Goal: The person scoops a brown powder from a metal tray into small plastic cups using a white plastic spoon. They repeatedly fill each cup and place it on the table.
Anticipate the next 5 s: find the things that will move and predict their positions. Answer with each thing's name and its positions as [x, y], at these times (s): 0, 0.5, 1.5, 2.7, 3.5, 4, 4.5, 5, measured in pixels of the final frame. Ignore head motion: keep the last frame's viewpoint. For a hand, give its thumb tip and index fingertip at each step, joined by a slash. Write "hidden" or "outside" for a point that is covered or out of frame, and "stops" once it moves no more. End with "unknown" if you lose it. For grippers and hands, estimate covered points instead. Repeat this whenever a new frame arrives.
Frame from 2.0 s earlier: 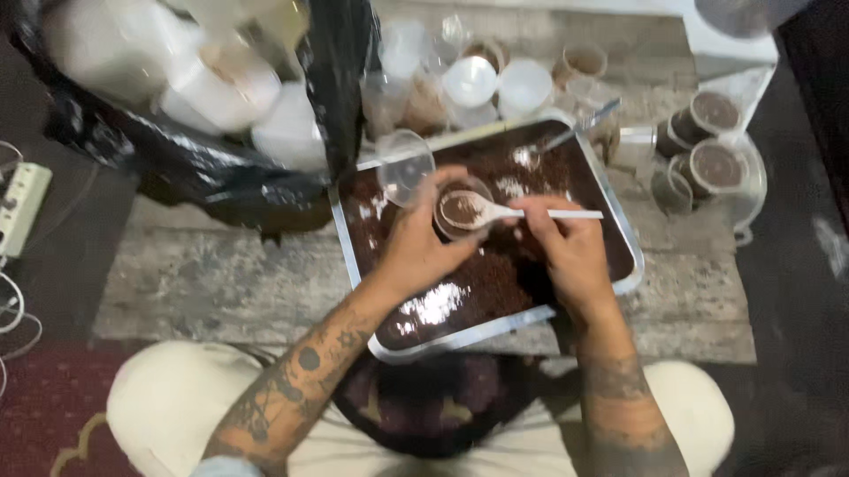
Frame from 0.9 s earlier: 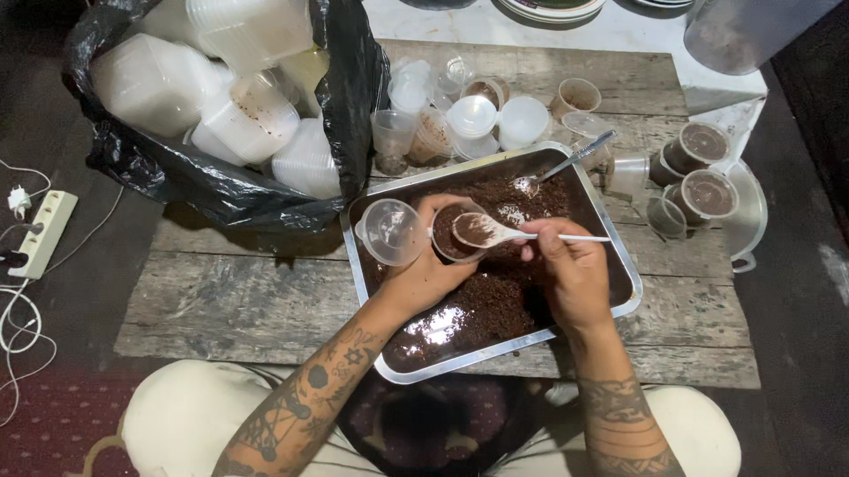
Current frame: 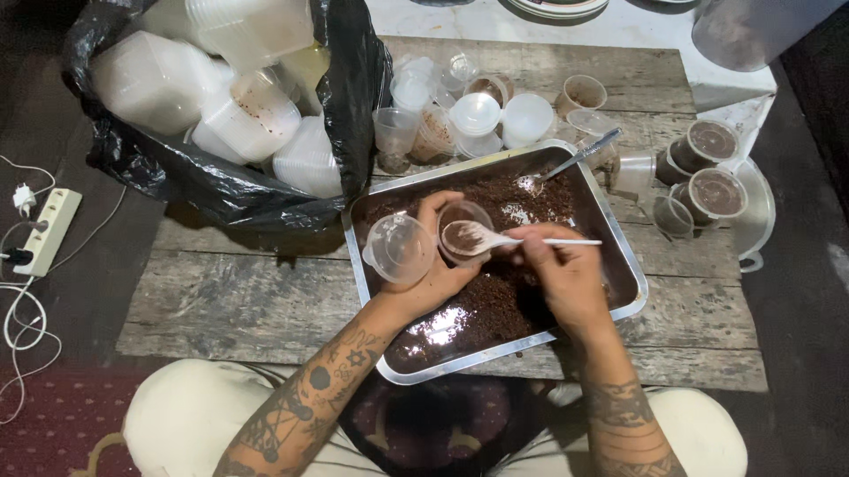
small clear plastic cup with hinged lid: [464, 233] [462, 233] [451, 227] [469, 232] [468, 232] [467, 235] [452, 222] [459, 229]
white plastic spoon: [520, 241] [526, 239] [586, 227] [560, 230] [560, 230] [524, 243] [513, 244] [535, 239]
left hand: [485, 258]/[459, 196] [474, 261]/[458, 203] [475, 247]/[447, 198] [494, 260]/[471, 200] [494, 258]/[470, 194] [497, 263]/[467, 195] [485, 243]/[449, 183] [492, 254]/[464, 191]
right hand: [523, 233]/[508, 232] [545, 233]/[522, 233] [592, 217]/[573, 229] [577, 236]/[552, 229] [580, 229]/[555, 224] [537, 231]/[516, 235] [511, 264]/[503, 252] [560, 238]/[529, 231]

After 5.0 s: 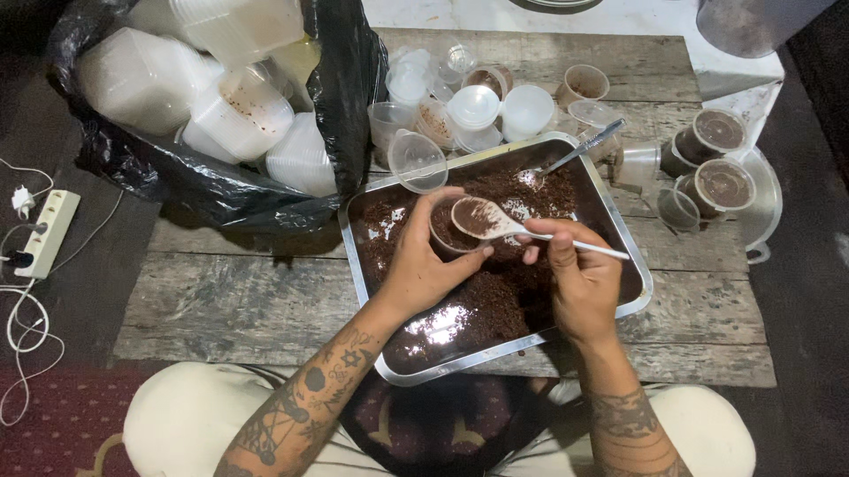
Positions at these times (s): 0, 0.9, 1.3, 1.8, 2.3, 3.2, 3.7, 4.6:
small clear plastic cup with hinged lid: [458, 225] [465, 231] [464, 231] [468, 233] [466, 241] [465, 228] [466, 231] [471, 236]
white plastic spoon: [536, 235] [532, 235] [514, 240] [527, 238] stops
left hand: [492, 250]/[462, 185] [494, 259]/[467, 195] [489, 259]/[462, 197] [498, 262]/[474, 199] [506, 271]/[473, 213] [482, 261]/[462, 190] [494, 265]/[463, 192] [494, 269]/[478, 201]
right hand: [562, 234]/[530, 226] [558, 224]/[528, 223] [528, 229]/[508, 232] [532, 226]/[513, 229] [559, 225]/[532, 225] [546, 227]/[524, 226] [551, 227]/[528, 228] [554, 226]/[528, 227]

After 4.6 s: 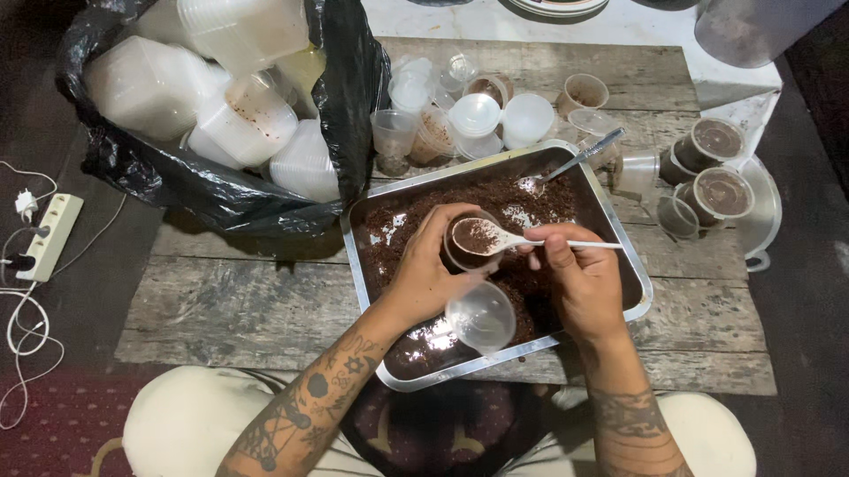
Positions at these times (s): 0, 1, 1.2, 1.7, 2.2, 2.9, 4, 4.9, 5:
small clear plastic cup with hinged lid: [472, 242] [467, 247] [471, 246] [467, 237] [468, 238] [446, 254] [440, 234] [458, 233] [477, 249]
white plastic spoon: [533, 242] [518, 248] [522, 248] [538, 237] [532, 240] [535, 273] [606, 232] [551, 265] [584, 242]
left hand: [495, 275]/[479, 209] [489, 276]/[467, 219] [496, 271]/[479, 213] [494, 280]/[463, 203] [482, 271]/[470, 207] [476, 268]/[460, 237] [405, 212]/[459, 234] [467, 275]/[448, 203] [474, 289]/[473, 219]
right hand: [554, 234]/[528, 234] [524, 241]/[509, 241] [527, 240]/[512, 239] [559, 229]/[533, 229] [546, 240]/[527, 235] [551, 287]/[532, 277] [638, 236]/[601, 221] [542, 271]/[518, 252] [586, 239]/[573, 241]

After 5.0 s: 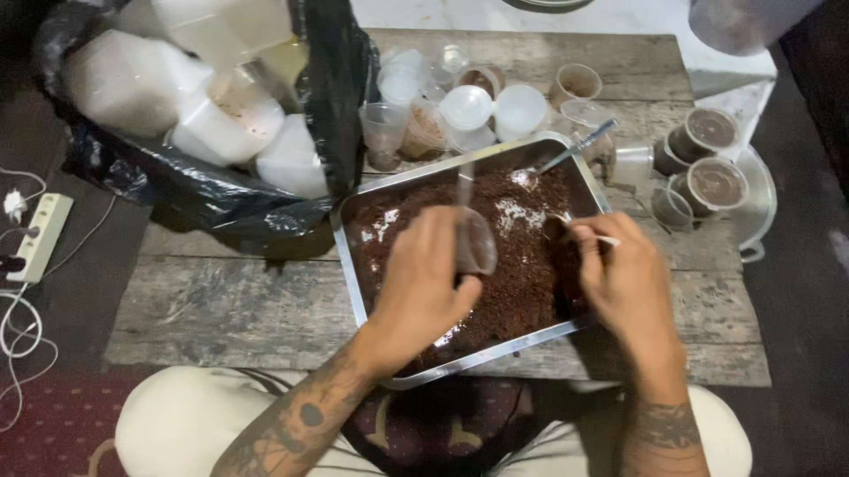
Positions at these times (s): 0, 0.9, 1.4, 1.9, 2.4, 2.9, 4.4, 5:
small clear plastic cup with hinged lid: [470, 242] [433, 220] [398, 217] [397, 220] [406, 196] [419, 199] [456, 236] [454, 231]
white plastic spoon: [578, 233] [585, 231] [559, 231] [545, 236] [540, 237] [538, 237] [511, 249] [509, 245]
left hand: [467, 283]/[465, 212] [411, 207]/[437, 184] [359, 204]/[402, 181] [357, 208]/[397, 178] [383, 214]/[383, 165] [444, 230]/[392, 164] [470, 269]/[453, 199] [462, 259]/[456, 197]
right hand: [580, 231]/[567, 233] [583, 228]/[574, 235] [558, 225]/[545, 227] [542, 240]/[534, 240] [535, 235]/[525, 236] [531, 231]/[520, 235] [524, 238]/[502, 240] [524, 232]/[504, 236]

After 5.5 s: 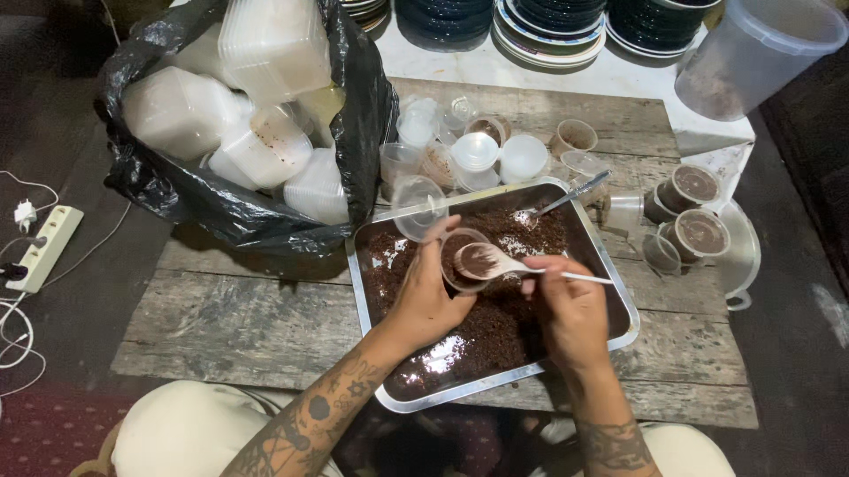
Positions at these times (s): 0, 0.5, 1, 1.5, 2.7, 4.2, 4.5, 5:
small clear plastic cup with hinged lid: [466, 260] [444, 250] [436, 241] [427, 234] [434, 240] [457, 257] [465, 261] [447, 247]
white plastic spoon: [532, 269] [547, 276] [521, 275] [548, 273] [531, 277] [568, 256] [569, 259] [490, 285]
left hand: [480, 290]/[461, 223] [477, 265]/[436, 220] [473, 260]/[432, 214] [465, 247]/[423, 206] [471, 254]/[431, 211] [483, 280]/[463, 227] [490, 287]/[468, 237] [470, 270]/[449, 221]
right hand: [553, 263]/[525, 263] [545, 271]/[541, 276] [501, 269]/[504, 281] [535, 268]/[536, 274] [517, 274]/[514, 279] [575, 245]/[555, 250] [586, 266]/[564, 256] [501, 300]/[473, 291]

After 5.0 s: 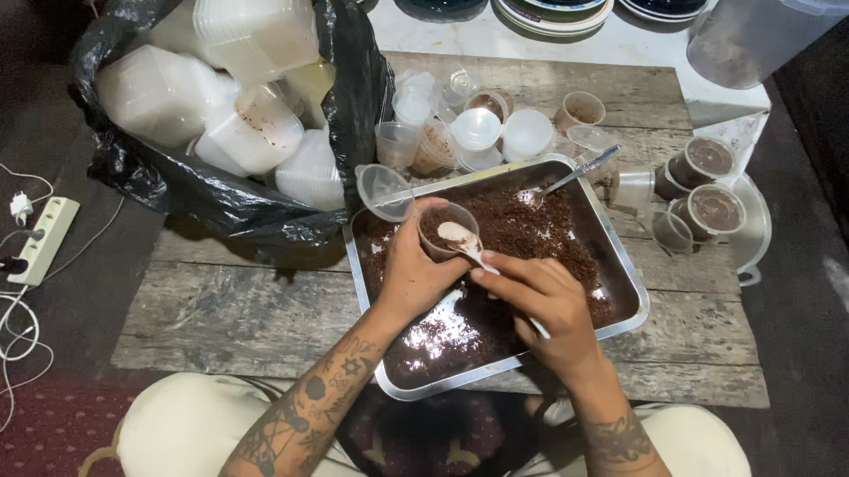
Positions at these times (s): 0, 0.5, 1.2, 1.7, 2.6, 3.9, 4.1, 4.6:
small clear plastic cup with hinged lid: [447, 232] [460, 244] [468, 253] [469, 256] [468, 247] [470, 239] [463, 230] [456, 233]
white plastic spoon: [494, 272] [538, 254] [527, 261] [522, 260] [539, 254] [524, 254] [544, 247] [586, 247]
left hand: [472, 255]/[449, 204] [483, 272]/[468, 213] [483, 281]/[475, 222] [487, 284]/[479, 227] [493, 282]/[463, 216] [467, 269]/[464, 217] [457, 255]/[463, 204] [428, 209]/[462, 200]
right hand: [505, 287]/[475, 278] [568, 247]/[533, 249] [542, 247]/[517, 251] [538, 248]/[514, 249] [558, 250]/[532, 249] [536, 248]/[519, 244] [565, 245]/[543, 236] [615, 239]/[579, 237]

